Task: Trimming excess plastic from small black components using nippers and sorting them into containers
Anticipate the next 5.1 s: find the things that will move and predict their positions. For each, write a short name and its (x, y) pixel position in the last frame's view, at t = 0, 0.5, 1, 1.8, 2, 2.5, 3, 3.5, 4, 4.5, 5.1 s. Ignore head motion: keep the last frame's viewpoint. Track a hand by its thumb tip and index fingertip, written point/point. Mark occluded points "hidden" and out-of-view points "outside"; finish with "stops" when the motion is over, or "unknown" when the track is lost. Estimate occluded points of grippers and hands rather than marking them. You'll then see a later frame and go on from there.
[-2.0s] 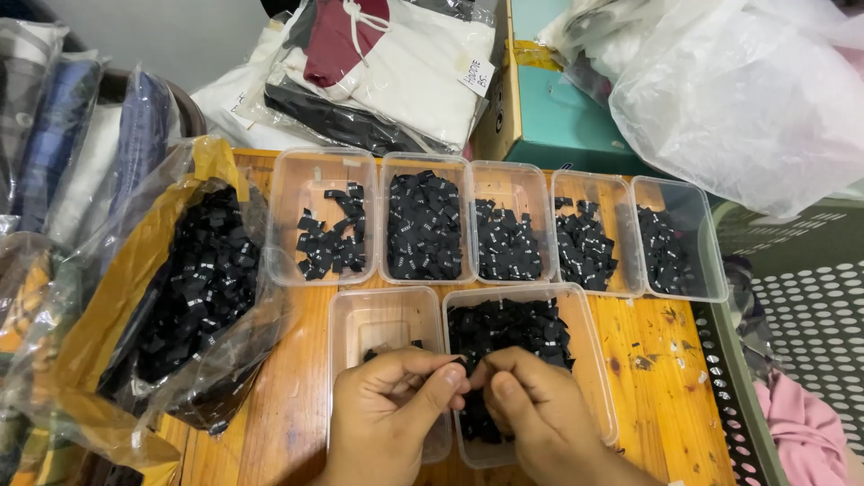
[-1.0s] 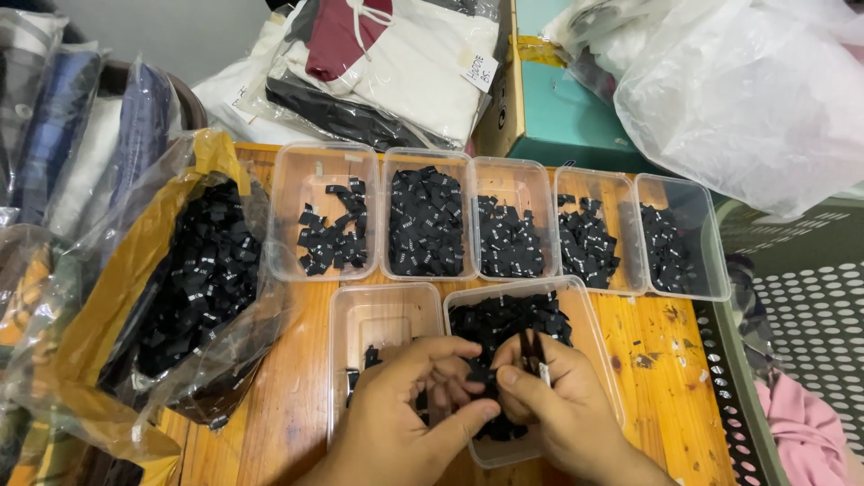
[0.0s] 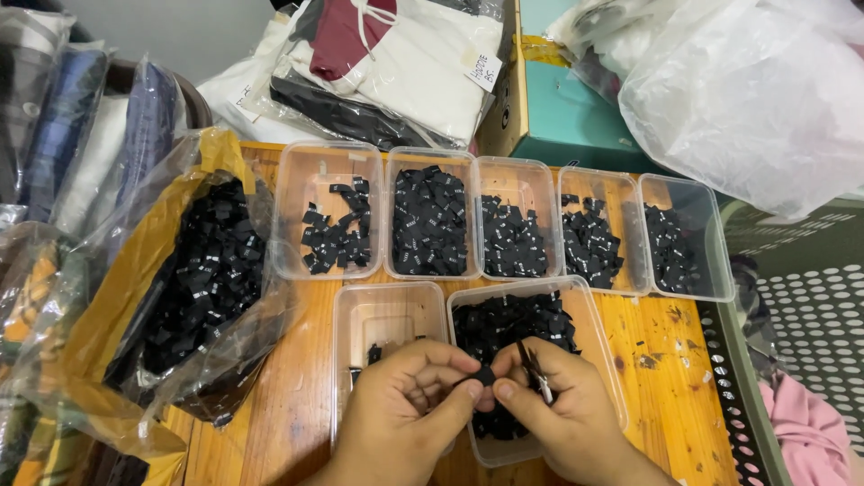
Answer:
small black nippers: (535, 371) (539, 367) (516, 382) (488, 383) (489, 384) (486, 382) (484, 380) (483, 381) (496, 371) (486, 383) (486, 382)
small black tag piece: (483, 375) (485, 377) (466, 361) (471, 369) stops
left hand: (480, 388)/(477, 370) (481, 390)/(481, 372) (461, 370)/(463, 362) (466, 378)/(469, 369) (464, 378)/(470, 369) (465, 375)/(470, 369) (464, 375)/(466, 369) (462, 375)/(464, 375) (464, 374)/(466, 371) stops
right hand: (499, 384)/(497, 378) (497, 378)/(499, 381) (532, 382)/(480, 381) (489, 399)/(468, 391) (490, 402)/(467, 388) (488, 398)/(470, 394) (487, 397)/(472, 393) (486, 394)/(472, 393) (501, 386)/(480, 386) (492, 396)/(477, 398) (491, 392)/(477, 401)

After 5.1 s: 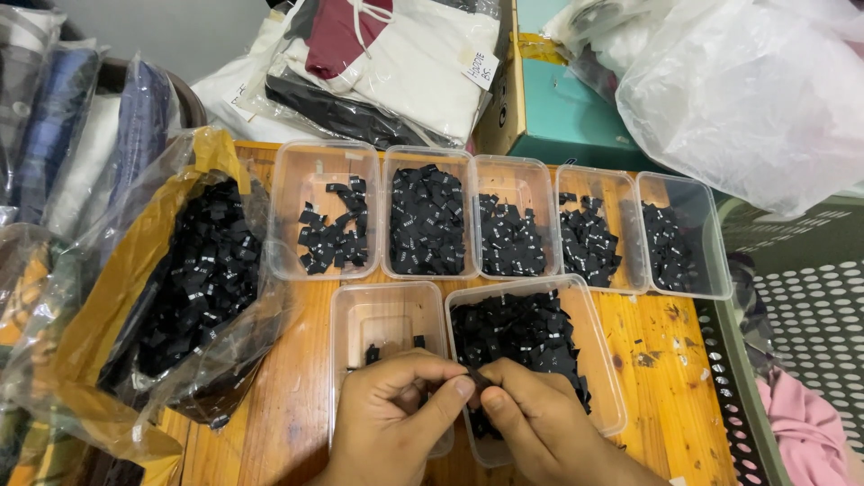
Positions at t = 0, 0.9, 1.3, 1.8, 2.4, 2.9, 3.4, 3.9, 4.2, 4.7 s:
small black nippers: (483, 383) (588, 292) (534, 340) (547, 340) (522, 364) (554, 346) (556, 348) (558, 357) stops
small black tag piece: (470, 373) (425, 352) (423, 341) stops
small black tag piece: hidden hidden hidden hidden hidden (521, 342) (517, 342) (519, 349) (512, 365) (506, 370)
left hand: (467, 380)/(469, 383) (405, 363)/(424, 341) (377, 373)/(394, 351) (422, 347)/(425, 326) (422, 340)/(428, 337) (485, 381)/(491, 365) (497, 378)/(509, 332) (505, 374)/(507, 364) (498, 371)/(506, 365) (495, 375)/(504, 360)
right hand: (489, 393)/(475, 402) (578, 301)/(563, 288) (524, 352)/(525, 334) (531, 350)/(527, 327) (501, 370)/(505, 370) (525, 344)/(515, 363) (526, 350)/(547, 373) (525, 359)/(514, 364) (532, 368)/(511, 355) (519, 373)/(520, 373)

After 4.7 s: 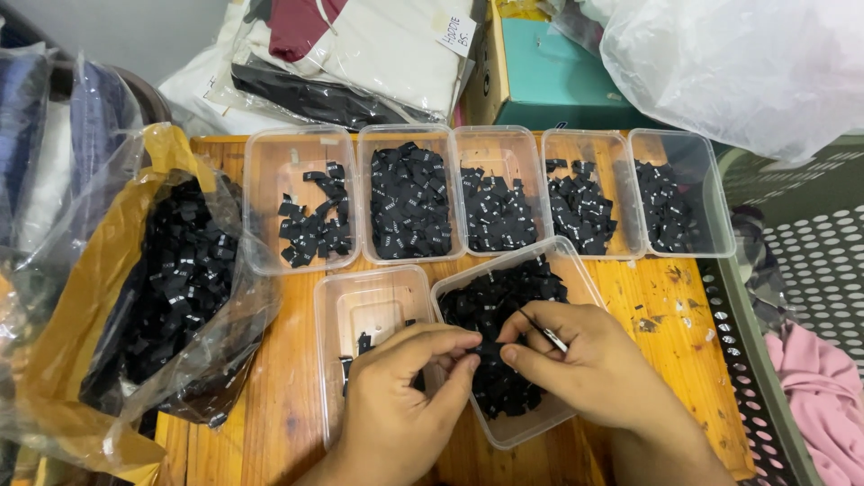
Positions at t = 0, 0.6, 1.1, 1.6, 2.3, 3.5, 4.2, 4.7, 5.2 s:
small black nippers: (545, 332) (540, 341) (528, 343) (528, 345) (465, 356) (463, 357) (464, 359) (462, 356) (519, 342)
small black tag piece: (489, 350) (485, 352) (469, 350) (472, 350) (446, 345) (446, 348) (446, 349) (446, 348) (467, 356)
left hand: (474, 357)/(482, 340) (473, 357)/(475, 351) (462, 360)/(454, 352) (466, 361)/(471, 352) (441, 355)/(444, 348) (442, 357)/(445, 354) (444, 358)/(447, 358) (443, 359)/(446, 352) (461, 369)/(455, 335)
right hand: (505, 351)/(506, 351) (503, 357)/(489, 339) (483, 362)/(488, 358) (484, 359)/(487, 359) (471, 374)/(456, 374) (469, 374)/(455, 377) (468, 375)/(459, 377) (470, 369)/(460, 375) (486, 359)/(480, 352)

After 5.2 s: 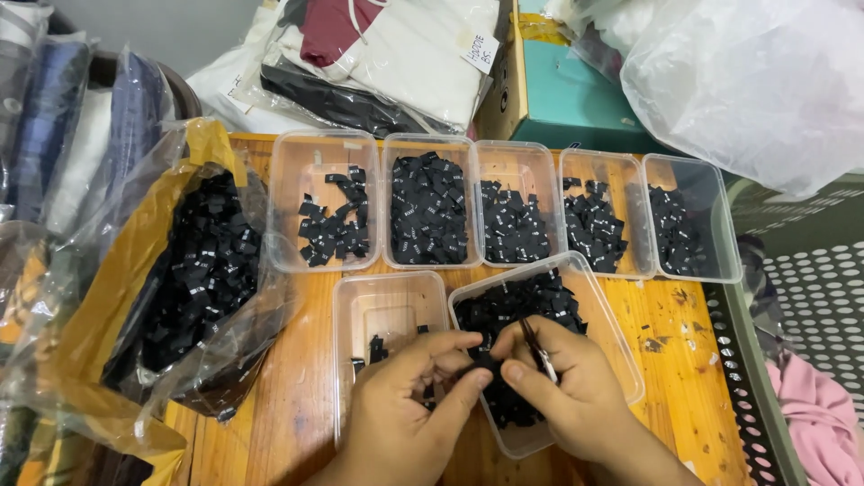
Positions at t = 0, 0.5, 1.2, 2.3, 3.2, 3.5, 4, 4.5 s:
small black nippers: (539, 351) (543, 336) (536, 358) (577, 331) (532, 352) (560, 336) (527, 352) (534, 346)
small black tag piece: (489, 362) (492, 359) (482, 374) (427, 349) (434, 360) (426, 361) (432, 362) (438, 367)
left hand: (483, 374)/(480, 339) (490, 374)/(484, 362) (488, 387)/(480, 358) (428, 363)/(435, 346) (436, 375)/(441, 329) (432, 370)/(439, 341) (418, 376)/(440, 345) (426, 386)/(449, 337)
right hand: (505, 365)/(499, 359) (517, 348)/(519, 371) (497, 372)/(490, 363) (550, 327)/(529, 323) (503, 358)/(500, 351) (531, 341)/(538, 334) (524, 362)/(491, 324) (516, 353)/(498, 337)

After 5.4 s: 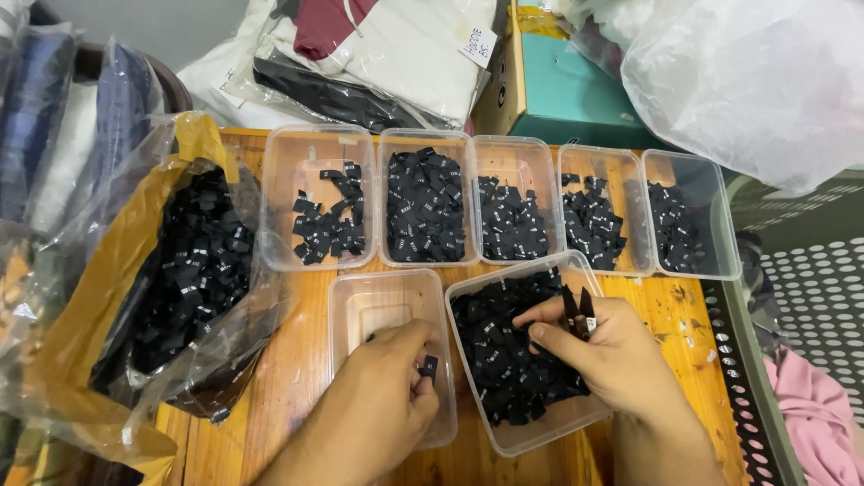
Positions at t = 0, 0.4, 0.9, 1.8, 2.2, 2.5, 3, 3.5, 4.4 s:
small black nippers: (579, 313) (581, 309) (589, 312) (592, 323) (551, 363) (565, 345) (550, 359) (527, 343) (485, 366)
small black tag piece: (528, 328) (533, 324) (537, 324) (537, 333) (490, 368) (475, 348) (486, 371) (475, 355) (453, 354)
left hand: (416, 386)/(439, 349) (428, 372)/(443, 322) (434, 374)/(441, 328) (493, 409)/(523, 386) (488, 378)/(483, 365) (474, 370)/(463, 337) (483, 389)/(479, 344) (467, 363)/(473, 351) (449, 360)/(450, 364)
right hand: (530, 331)/(516, 325) (539, 323)/(525, 326) (542, 321)/(539, 335) (544, 332)/(534, 341) (500, 370)/(489, 381) (519, 352)/(491, 336) (496, 367)/(494, 375) (526, 357)/(491, 327) (499, 380)/(473, 357)

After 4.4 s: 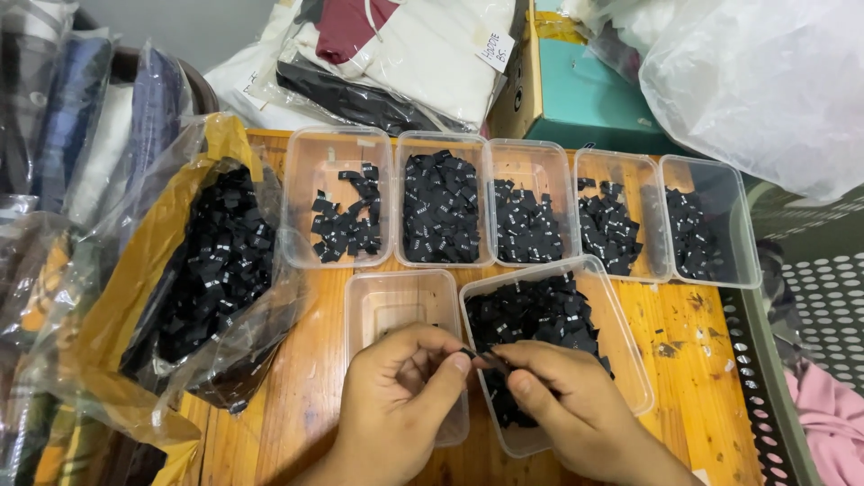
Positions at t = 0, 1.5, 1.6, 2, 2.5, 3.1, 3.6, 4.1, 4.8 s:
small black nippers: (499, 364) (498, 374) (497, 374) (497, 372) (510, 359) (496, 372) (500, 366) (552, 376) (559, 372)
small black tag piece: (468, 352) (468, 356) (468, 356) (468, 354) (472, 354) (469, 356) (470, 354) (505, 385) (509, 380)
left hand: (464, 358)/(466, 361) (467, 361)/(468, 364) (466, 361)/(467, 365) (466, 360)/(467, 363) (468, 357)/(466, 360) (468, 363)/(468, 363) (470, 362)/(470, 368) (503, 394)/(501, 383) (495, 386)/(499, 381)
right hand: (514, 379)/(488, 356) (503, 388)/(477, 365) (501, 389)/(475, 365) (502, 384)/(477, 365) (520, 372)/(492, 352) (503, 386)/(480, 364) (508, 378)/(487, 360) (513, 384)/(517, 391) (525, 380)/(515, 367)

